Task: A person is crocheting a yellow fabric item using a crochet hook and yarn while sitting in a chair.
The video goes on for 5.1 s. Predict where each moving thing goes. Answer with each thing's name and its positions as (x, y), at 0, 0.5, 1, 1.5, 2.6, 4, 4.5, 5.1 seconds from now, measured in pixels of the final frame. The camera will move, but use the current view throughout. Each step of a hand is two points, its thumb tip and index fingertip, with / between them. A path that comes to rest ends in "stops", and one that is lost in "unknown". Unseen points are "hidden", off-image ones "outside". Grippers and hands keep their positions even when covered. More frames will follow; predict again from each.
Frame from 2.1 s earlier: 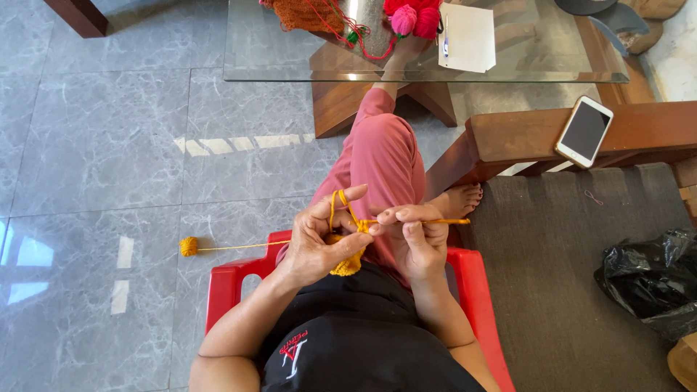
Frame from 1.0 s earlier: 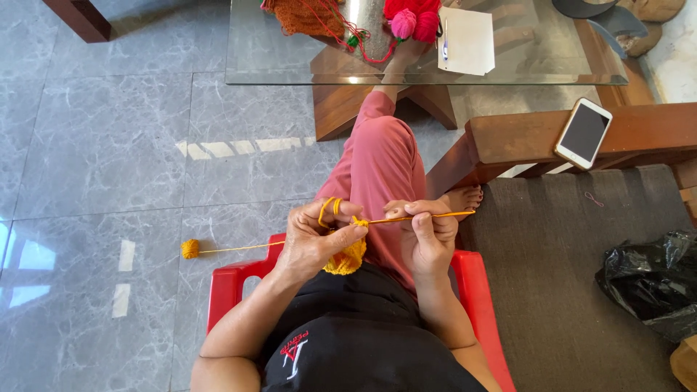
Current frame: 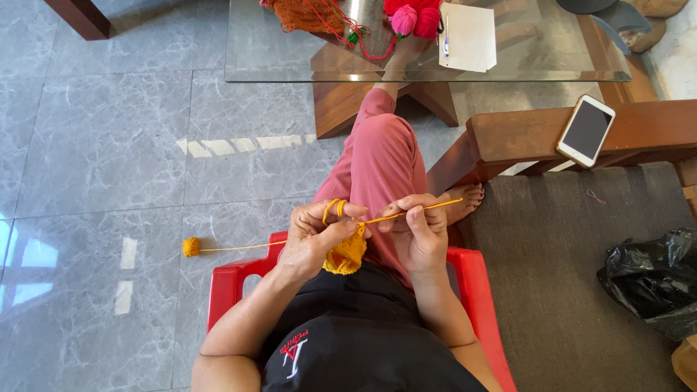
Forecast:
yellow crocheted piece: (345, 254) (344, 254) (344, 253) (347, 255) (352, 250) (356, 245) (358, 246) (351, 238)
left hand: (363, 222)/(366, 207) (355, 221)/(360, 205) (354, 223)/(360, 204) (363, 237)/(367, 205) (370, 231)/(362, 185) (362, 215)/(357, 188) (357, 212)/(363, 197) (341, 200)/(328, 209)
right hand: (417, 207)/(403, 207) (412, 213)/(401, 205) (416, 216)/(406, 206) (421, 213)/(413, 207) (400, 215)/(395, 209) (369, 217)/(368, 209) (368, 215)/(364, 211) (394, 214)/(387, 217)

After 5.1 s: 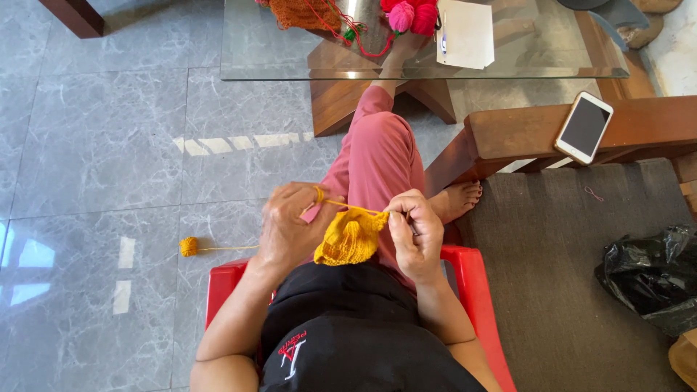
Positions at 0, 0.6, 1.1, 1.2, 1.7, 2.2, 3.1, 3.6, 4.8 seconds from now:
orange crochet hook: hidden hidden (381, 222) (381, 221) (432, 227) (425, 226) (426, 225) (416, 225) (382, 228)
yellow crocheted piece: (350, 237) (355, 246) (353, 247) (351, 247) (354, 245) (354, 245) (352, 245) (353, 246) (362, 248)
left hand: (339, 199)/(326, 208) (367, 226)/(358, 197) (370, 221)/(366, 210) (371, 216)/(368, 205) (361, 211)/(362, 204) (361, 210)/(362, 206) (362, 213)/(361, 206) (368, 219)/(362, 194) (364, 222)/(341, 173)
right hand: (392, 213)/(385, 215) (378, 215)/(373, 218) (381, 209)/(375, 209) (380, 208)/(374, 208) (455, 233)/(414, 223) (437, 233)/(405, 223) (436, 229)/(408, 224) (406, 221)/(393, 217) (370, 220)/(366, 214)

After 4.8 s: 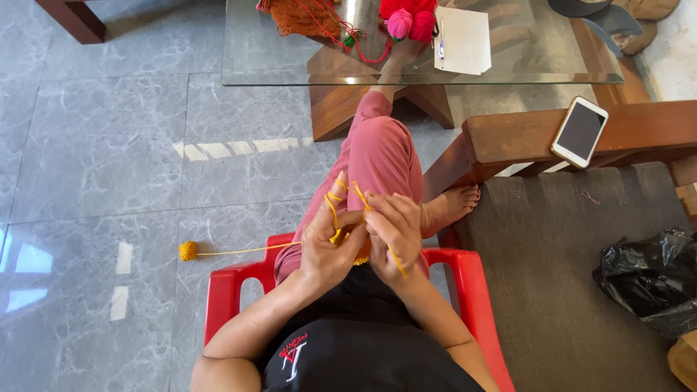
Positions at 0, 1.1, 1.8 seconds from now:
orange crochet hook: (380, 230) (406, 201) (418, 208)
yellow crocheted piece: (360, 250) (358, 238) (344, 245)
left hand: (362, 225)/(340, 176) (366, 217)/(340, 156) (362, 231)/(351, 167)
right hand: (368, 222)/(365, 216) (414, 196)/(403, 198) (419, 206)/(406, 207)

